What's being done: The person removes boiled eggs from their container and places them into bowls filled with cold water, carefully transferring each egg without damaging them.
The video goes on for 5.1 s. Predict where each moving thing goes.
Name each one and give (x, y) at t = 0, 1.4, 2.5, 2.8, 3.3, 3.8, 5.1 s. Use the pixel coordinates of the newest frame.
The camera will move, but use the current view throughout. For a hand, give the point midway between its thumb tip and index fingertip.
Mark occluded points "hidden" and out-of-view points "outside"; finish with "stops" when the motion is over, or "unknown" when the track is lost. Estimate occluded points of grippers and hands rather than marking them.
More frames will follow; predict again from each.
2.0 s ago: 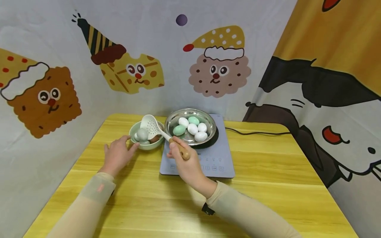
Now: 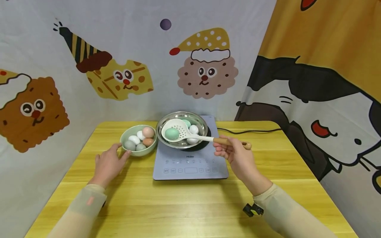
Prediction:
white slotted spoon with wooden handle: (204, 138) (158, 139) (187, 132) (189, 141) (203, 141) (198, 134) (157, 137)
mint green egg: (172, 134) (133, 145) stops
white egg: (173, 126) (173, 126) (170, 131) (168, 137) (169, 137) (163, 128) (139, 137)
right hand: (223, 136) (168, 150) (193, 144) (198, 153) (219, 140) (217, 132) (164, 147)

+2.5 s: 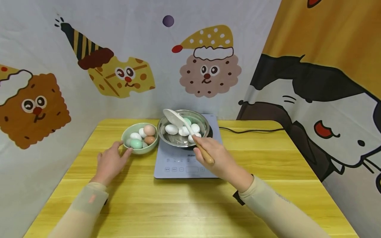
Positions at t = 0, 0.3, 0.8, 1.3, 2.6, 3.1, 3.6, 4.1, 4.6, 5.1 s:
white slotted spoon with wooden handle: (189, 132) (191, 141) (205, 140) (200, 134) (159, 136) (155, 144) (183, 128) (197, 134) (190, 143) (203, 139)
white egg: (171, 130) (170, 136) (171, 136) (164, 127) (141, 135) (147, 139) stops
white egg: (184, 131) (184, 131) (184, 131) (184, 131) (184, 131) (184, 131) (184, 131) (184, 131) (172, 138) (172, 133)
right hand: (195, 144) (200, 152) (222, 140) (219, 132) (166, 147) (156, 161) (184, 146) (199, 150) (199, 154) (222, 136)

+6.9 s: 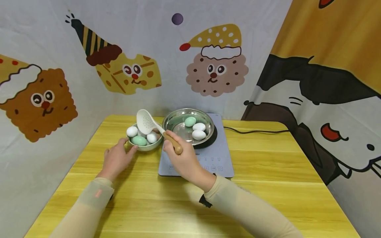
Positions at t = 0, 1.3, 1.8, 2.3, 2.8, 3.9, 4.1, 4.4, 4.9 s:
white slotted spoon with wooden handle: (160, 130) (206, 122) (203, 134) (211, 138) (206, 131) (170, 122) (185, 118) (215, 122) (222, 126)
mint green egg: (190, 122) (184, 125) (180, 138) (180, 137) (175, 127) (144, 132) stops
right hand: (167, 136) (215, 131) (217, 143) (230, 137) (228, 129) (182, 131) (200, 128) (229, 133) (235, 139)

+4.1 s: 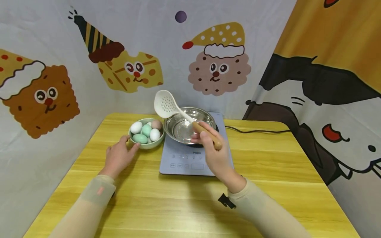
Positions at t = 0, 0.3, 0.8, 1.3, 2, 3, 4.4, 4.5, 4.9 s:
white slotted spoon with wooden handle: (188, 118) (218, 121) (224, 126) (217, 130) (215, 132) (176, 107) (217, 120) (217, 121) (215, 127)
white egg: (201, 133) (201, 133) (201, 133) (185, 137) (181, 131) (150, 113) (141, 121) stops
white egg: (200, 125) (200, 125) (200, 125) (200, 125) (200, 125) (200, 125) (197, 128) (198, 129) (193, 137)
right hand: (202, 127) (232, 132) (237, 139) (233, 135) (236, 127) (191, 101) (229, 127) (229, 128) (231, 132)

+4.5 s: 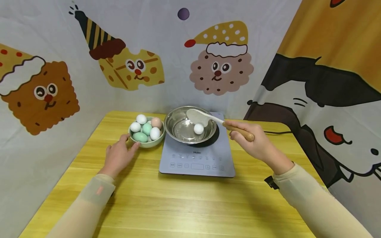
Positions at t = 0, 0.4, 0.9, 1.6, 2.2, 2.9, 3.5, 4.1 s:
white slotted spoon with wooden handle: (218, 121) (217, 127) (215, 129) (214, 125) (178, 119) (173, 117) (250, 125) (272, 150)
white egg: (199, 129) (194, 137) (184, 134) (182, 125) (150, 119) (145, 129) stops
right hand: (231, 128) (233, 132) (236, 129) (238, 121) (197, 117) (189, 123) (276, 132) (301, 160)

